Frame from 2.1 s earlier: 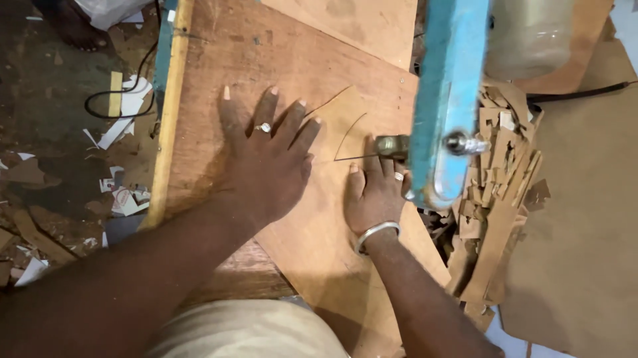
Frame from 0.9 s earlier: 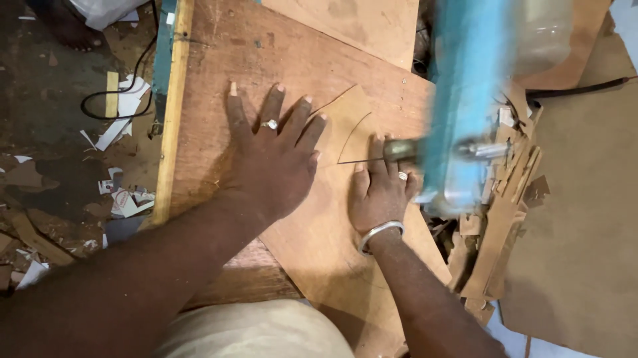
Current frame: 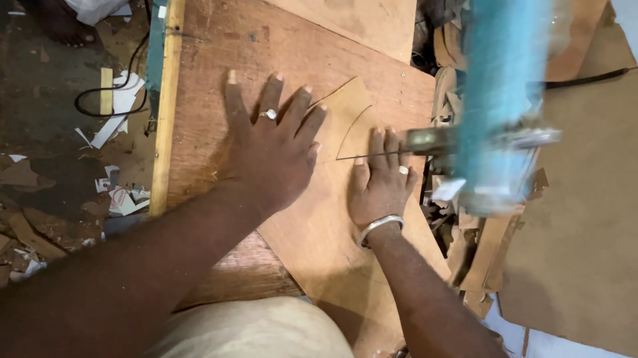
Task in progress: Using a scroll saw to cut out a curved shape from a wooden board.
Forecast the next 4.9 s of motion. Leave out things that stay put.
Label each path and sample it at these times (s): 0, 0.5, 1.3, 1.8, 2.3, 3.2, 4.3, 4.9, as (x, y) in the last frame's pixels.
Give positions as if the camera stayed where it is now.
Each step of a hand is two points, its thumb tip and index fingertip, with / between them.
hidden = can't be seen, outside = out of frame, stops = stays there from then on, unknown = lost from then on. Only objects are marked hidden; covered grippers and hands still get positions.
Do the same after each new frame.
left hand: (314, 145)/(319, 102) (315, 144)/(319, 101) (317, 140)/(322, 97) (317, 137)/(323, 94) (320, 133)/(327, 92) (323, 129)/(328, 86) (325, 122)/(332, 80) (329, 120)/(333, 78)
right hand: (359, 160)/(376, 128) (360, 161)/(377, 127) (363, 162)/(380, 126) (362, 162)/(381, 128) (364, 159)/(382, 127) (363, 155)/(385, 125) stops

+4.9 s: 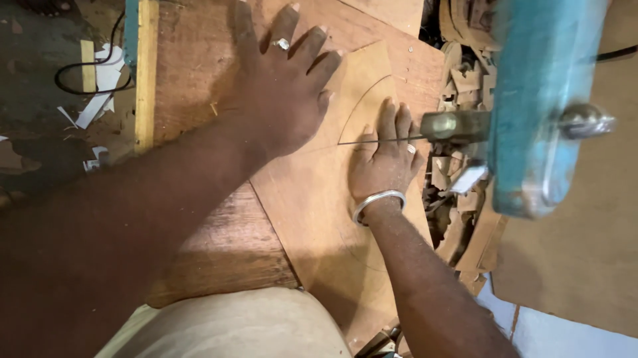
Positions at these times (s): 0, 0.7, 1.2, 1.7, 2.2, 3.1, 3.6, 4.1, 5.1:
thin plywood board with curved line: (333, 196) (332, 194) (332, 194) (331, 190) (333, 188) (333, 186) (333, 186) (332, 183) (332, 180)
left hand: (328, 93)/(333, 48) (327, 85)/(334, 43) (325, 83)/(333, 39) (325, 79)/(331, 38) (326, 75)/(334, 31) (331, 70)/(338, 25) (333, 69)/(337, 27) (334, 65)/(337, 23) (336, 62)/(341, 20)
right hand: (367, 131)/(391, 99) (367, 129)/(391, 98) (367, 129)/(393, 96) (367, 126)/(392, 95) (368, 123)/(393, 95) (370, 120)/(395, 92) stops

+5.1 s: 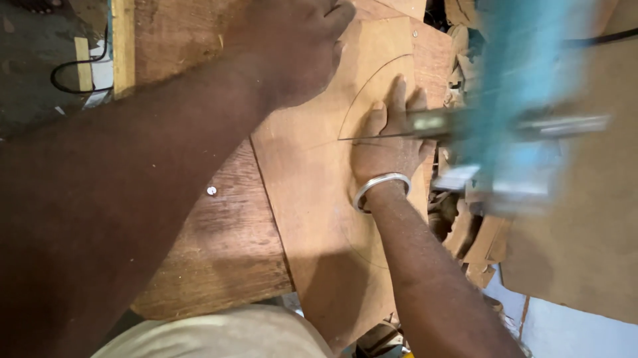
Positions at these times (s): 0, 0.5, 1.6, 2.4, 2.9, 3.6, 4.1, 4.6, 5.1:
thin plywood board with curved line: (336, 176) (335, 169) (339, 161) (339, 154) (340, 152) (341, 151) (341, 150) (342, 148) (343, 144)
left hand: (337, 49)/(342, 3) (338, 39)/outside (326, 53)/outside (328, 40)/outside (330, 35)/outside (331, 31)/outside (330, 25)/outside (338, 20)/outside (342, 11)/outside
right hand: (375, 108)/(402, 78) (378, 99)/(402, 73) (364, 114)/(398, 68) (368, 102)/(397, 60) (369, 97)/(400, 57) (368, 98)/(399, 56) (368, 95)/(400, 56) (370, 94)/(402, 54) (374, 92)/(399, 72)

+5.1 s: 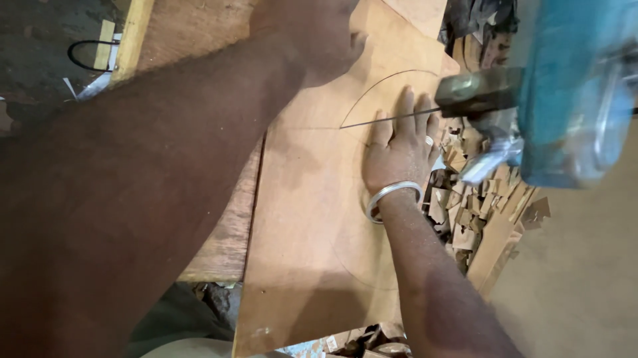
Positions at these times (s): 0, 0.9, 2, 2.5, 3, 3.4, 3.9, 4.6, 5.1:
thin plywood board with curved line: (344, 159) (338, 159) (344, 167) (342, 174) (344, 164) (343, 163) (342, 159) (340, 162) (340, 153)
left hand: (363, 39)/(347, 6) (362, 35)/(347, 4) (372, 45)/outside (375, 51)/outside (386, 42)/(364, 27) (382, 42)/(356, 39) (384, 36)/(359, 38) (380, 40)/(360, 48) (391, 24)/(370, 20)
right hand: (379, 117)/(403, 104) (375, 117)/(406, 88) (389, 124)/(422, 102) (388, 127)/(421, 108) (382, 124)/(417, 103) (381, 126)/(418, 101) (382, 120)/(415, 99) (385, 120)/(417, 98) (387, 122)/(408, 101)

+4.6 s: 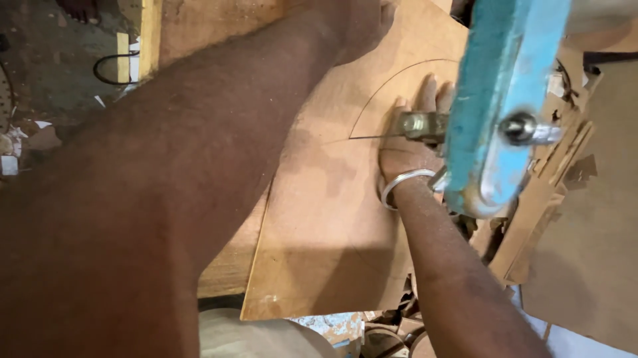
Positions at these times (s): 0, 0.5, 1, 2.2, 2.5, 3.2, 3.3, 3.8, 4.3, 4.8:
thin plywood board with curved line: (356, 151) (355, 143) (351, 135) (352, 136) (350, 135) (348, 138) (348, 137) (345, 137) stops
left hand: (389, 9)/(368, 20) outside (355, 57)/outside (355, 53)/outside (356, 51)/outside (357, 50)/outside (357, 49)/outside (354, 46)/outside (353, 44)/outside (355, 42)/outside
right hand: (400, 104)/(435, 73) (403, 103)/(427, 74) (384, 109)/(413, 91) (374, 125)/(403, 84) (374, 123)/(404, 83) (374, 125)/(404, 89) stops

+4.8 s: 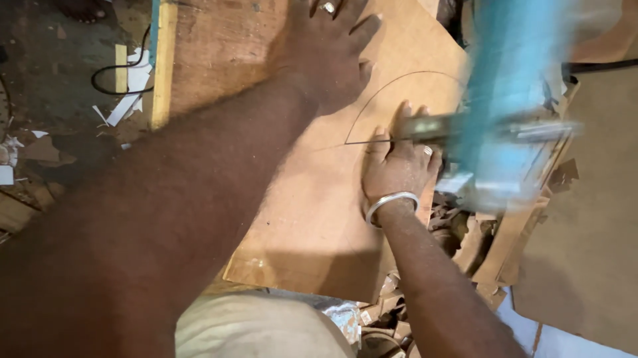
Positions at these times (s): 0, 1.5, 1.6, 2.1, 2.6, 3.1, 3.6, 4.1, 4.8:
left hand: (367, 62)/(374, 10) (376, 58)/(384, 9) (377, 59)/(383, 8) (378, 57)/(383, 8) (382, 57)/(387, 5) (387, 58)/(393, 7) (390, 54)/(399, 3) (395, 56)/(407, 3) (403, 57)/(412, 8)

